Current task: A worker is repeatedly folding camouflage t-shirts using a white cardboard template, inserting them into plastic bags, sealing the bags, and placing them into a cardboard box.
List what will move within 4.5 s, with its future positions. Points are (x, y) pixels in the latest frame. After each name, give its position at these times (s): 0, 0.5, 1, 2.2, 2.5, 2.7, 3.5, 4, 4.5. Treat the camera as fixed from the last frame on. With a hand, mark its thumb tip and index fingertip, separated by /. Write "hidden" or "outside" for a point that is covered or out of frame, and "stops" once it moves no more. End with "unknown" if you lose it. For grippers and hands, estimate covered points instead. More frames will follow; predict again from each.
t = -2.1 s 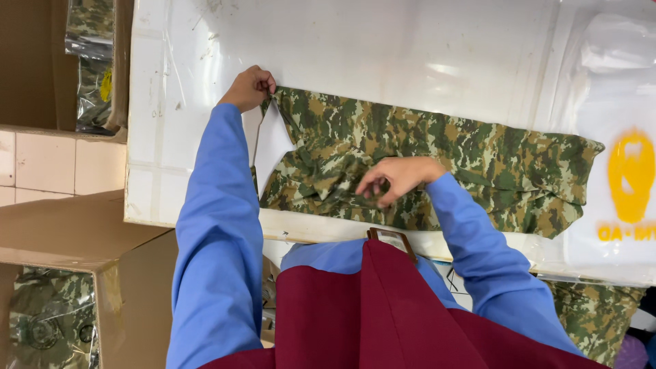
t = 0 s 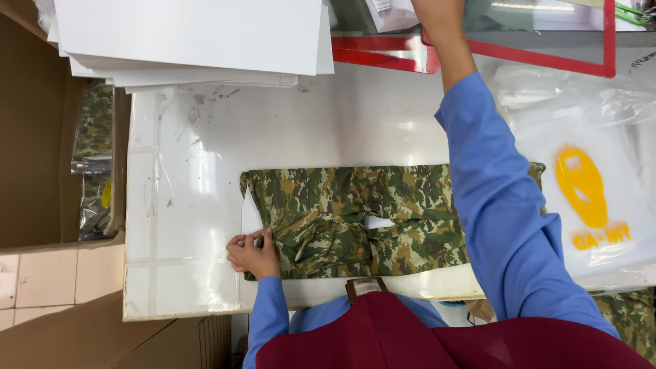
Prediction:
camouflage t-shirt: (395, 220) (395, 210) (395, 210) (399, 214) (393, 220) (380, 220) (365, 171) stops
white cardboard template: (253, 215) (247, 217) (246, 213) (248, 217) (245, 227) (242, 224) hidden hidden hidden
stack of printed plastic bags: (584, 179) (584, 179) (584, 179) (584, 179) (584, 179) (584, 179) (584, 179) (584, 179) (578, 201)
left hand: (269, 236)/(265, 240) (266, 239)/(259, 241) (265, 240)/(258, 243) (263, 237)/(257, 245) (259, 242)/(233, 242) (257, 243)/(242, 245) (322, 237)/(318, 239) (351, 260)/(342, 262) (351, 257)/(341, 265)

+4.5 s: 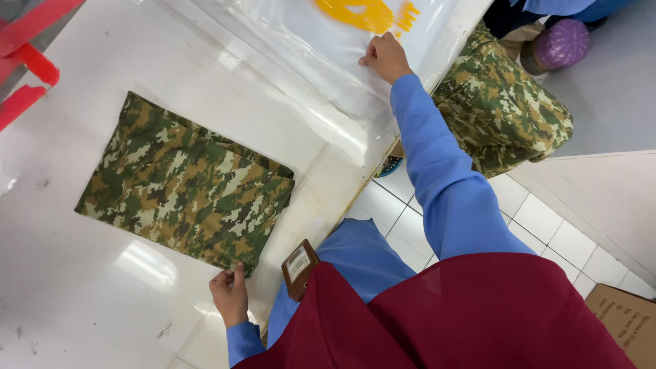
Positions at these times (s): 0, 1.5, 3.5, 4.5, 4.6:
stack of printed plastic bags: (354, 26) (355, 4) hidden outside outside
clear plastic bag with yellow emblem: hidden hidden hidden (170, 169) (165, 187)
left hand: (239, 270)/(240, 282) (219, 293)/(195, 291) (198, 289)/(180, 289) (213, 253)/(201, 240) (200, 263)/(202, 252)
right hand: (353, 65)/(366, 59) (345, 48)/(343, 23) unknown

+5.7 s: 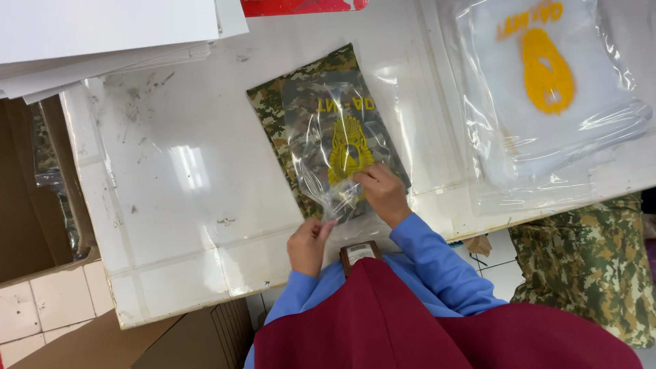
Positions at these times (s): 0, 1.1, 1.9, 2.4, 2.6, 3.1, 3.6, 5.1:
camouflage t-shirt: (328, 133) (328, 133) (328, 133) (327, 178) (326, 179) (315, 182) (311, 184) (204, 303)
clear plastic bag with yellow emblem: (345, 149) (306, 122) (291, 45) (250, 80) (250, 80) (270, 65) (288, 102) (203, 304)
left hand: (336, 231)/(317, 231) (267, 214)/(263, 194) (254, 93)/(233, 68) (268, 196)/(242, 160) (303, 136)/(302, 99) (337, 120)/(346, 106) (263, 216)/(273, 193) (63, 354)/outside
right hand: (362, 182)/(354, 184) (373, 184)/(381, 175) (342, 60)/(358, 64) (350, 114)/(367, 92) (359, 109)/(366, 99) (349, 112)/(354, 99) (371, 174)/(369, 180) (249, 241)/(247, 158)

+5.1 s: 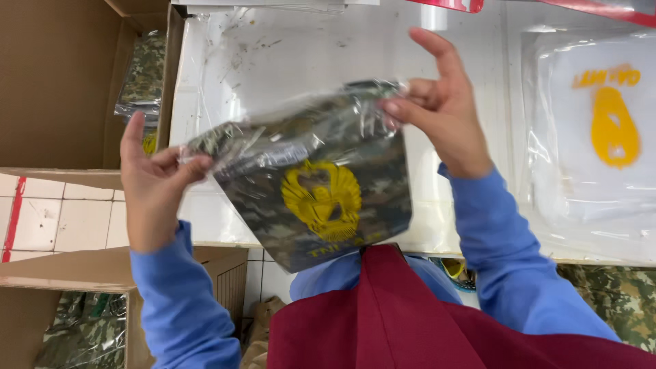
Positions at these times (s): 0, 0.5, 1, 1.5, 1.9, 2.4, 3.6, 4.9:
camouflage t-shirt: (313, 174) (359, 170) stops
clear plastic bag with yellow emblem: (313, 174) (213, 130) stops
camouflage t-shirt: hidden hidden (641, 354) (641, 354) (648, 350) (603, 327) (640, 295) outside
left hand: (205, 167)/(135, 121) (145, 168)/(68, 126) unknown
right hand: (388, 112)/(413, 43) (276, 167)/(302, 97) (377, 271)/(379, 244) (575, 361)/(575, 354) outside outside outside unknown

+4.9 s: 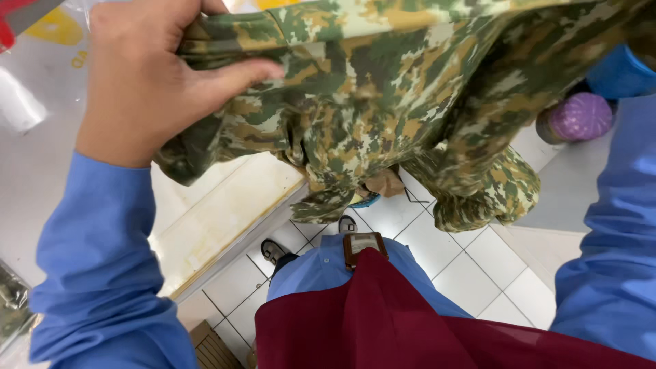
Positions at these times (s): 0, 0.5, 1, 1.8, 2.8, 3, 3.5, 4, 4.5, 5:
camouflage t-shirt: (379, 92) (283, 200) (218, 176) (246, 176) (241, 172) (236, 156) (212, 153) (205, 148) (219, 161) (211, 169)
left hand: (256, 68)/(212, 44) outside/(32, 366) outside (112, 167)/(96, 156) (90, 175)/(84, 172) (174, 235)/(150, 213) (174, 299)/(134, 300) (215, 301)/(145, 294) (223, 311)/(150, 297) (242, 313)/(172, 305)

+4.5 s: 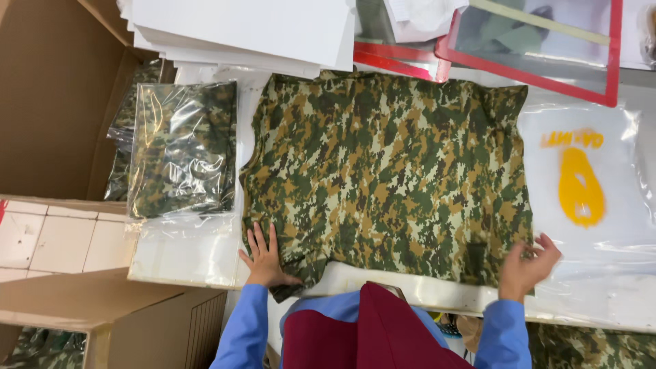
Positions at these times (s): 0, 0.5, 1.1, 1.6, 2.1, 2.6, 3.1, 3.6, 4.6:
camouflage t-shirt: (390, 179) (381, 180) (381, 180) (381, 180) (381, 180) (381, 180) (388, 174) (459, 190) (459, 190)
white cardboard template: hidden outside outside outside outside (261, 203) (246, 200) (350, 171) (328, 170)
left hand: (302, 290)/(272, 230) (309, 305)/(276, 249) (306, 306)/(273, 250) (305, 304)/(273, 249) (293, 283)/(264, 243) (288, 232)/(265, 224) (280, 235)/(275, 254) (387, 272)/(381, 250) (302, 299)/(247, 292)
right hand: (523, 246)/(537, 239) (317, 66)/(311, 41) (332, 34)/(315, 44) (323, 53)/(318, 48) (347, 18)/(337, 16) (439, 226)/(449, 209) (525, 261)/(532, 264) (429, 225)/(433, 217) (386, 188)/(407, 171)

